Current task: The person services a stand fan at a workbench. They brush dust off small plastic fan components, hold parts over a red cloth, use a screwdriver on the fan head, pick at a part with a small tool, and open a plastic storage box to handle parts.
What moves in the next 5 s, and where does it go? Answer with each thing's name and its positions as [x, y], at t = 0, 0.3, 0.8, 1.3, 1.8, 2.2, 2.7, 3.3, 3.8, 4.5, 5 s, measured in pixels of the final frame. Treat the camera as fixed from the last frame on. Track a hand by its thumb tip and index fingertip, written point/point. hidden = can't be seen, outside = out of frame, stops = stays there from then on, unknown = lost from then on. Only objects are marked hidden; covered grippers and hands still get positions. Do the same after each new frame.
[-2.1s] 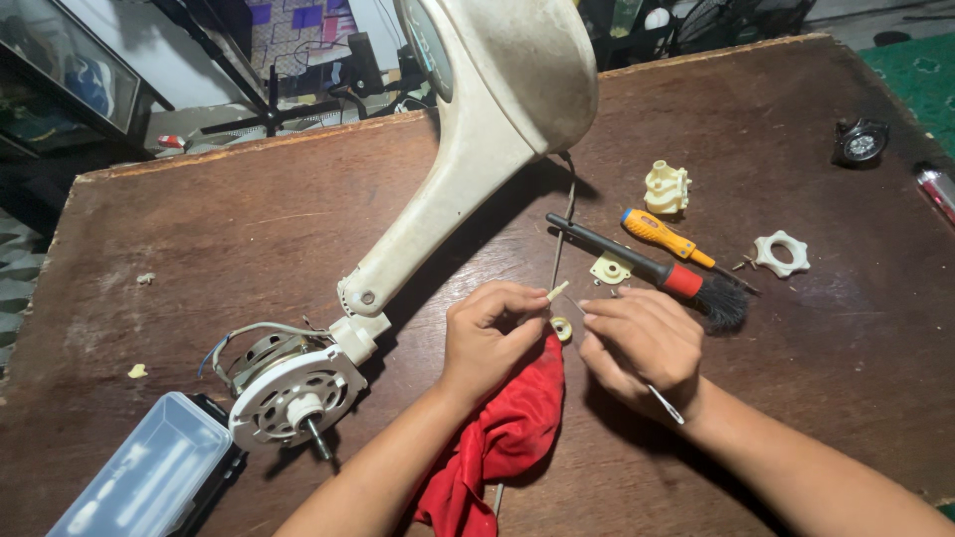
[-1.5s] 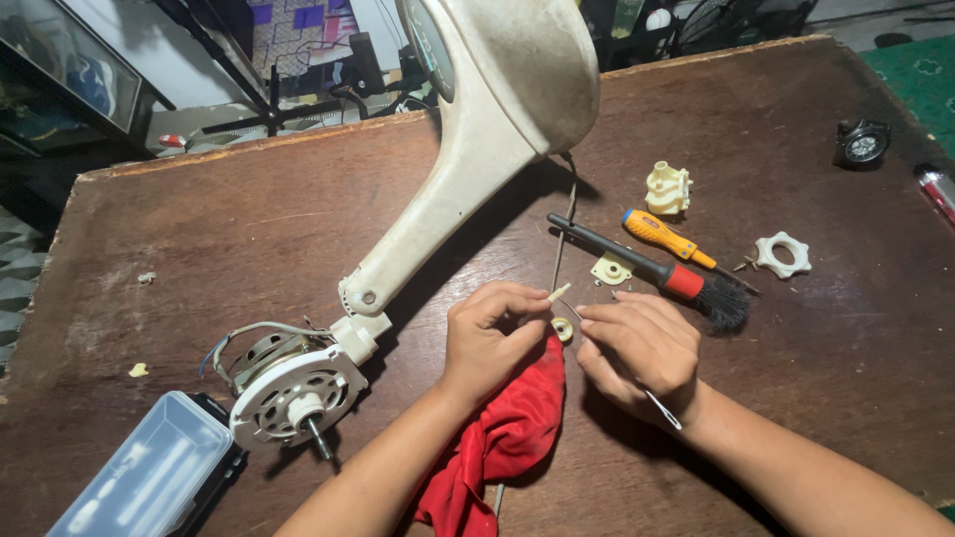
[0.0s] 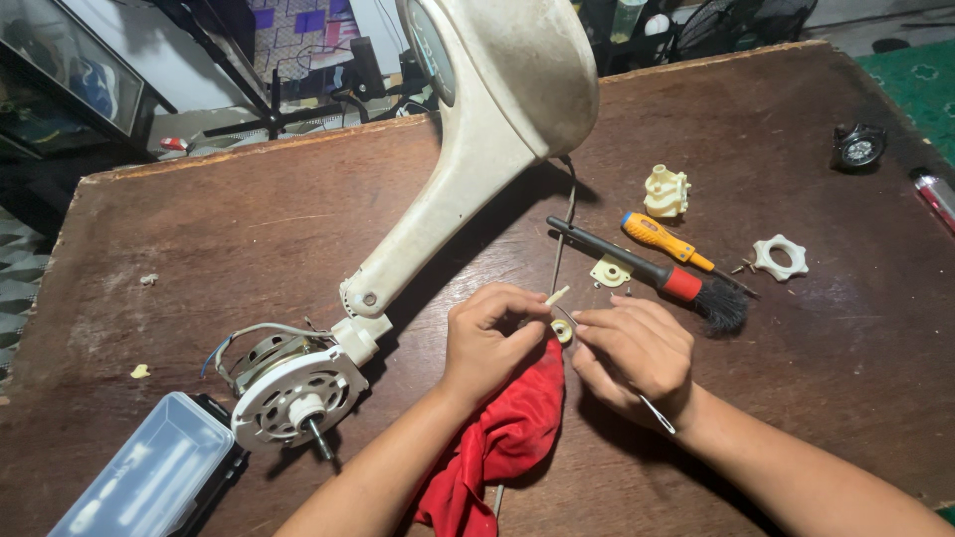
right hand: [579, 344]/[586, 331] [578, 339]/[587, 327] [578, 338]/[586, 326] [577, 338]/[586, 326] [594, 324]/[599, 316] [576, 342]/[585, 328] [580, 336]/[586, 325] [575, 337]/[585, 327] [582, 333]/[590, 324] [575, 336]/[584, 325] [583, 332]/[591, 323]

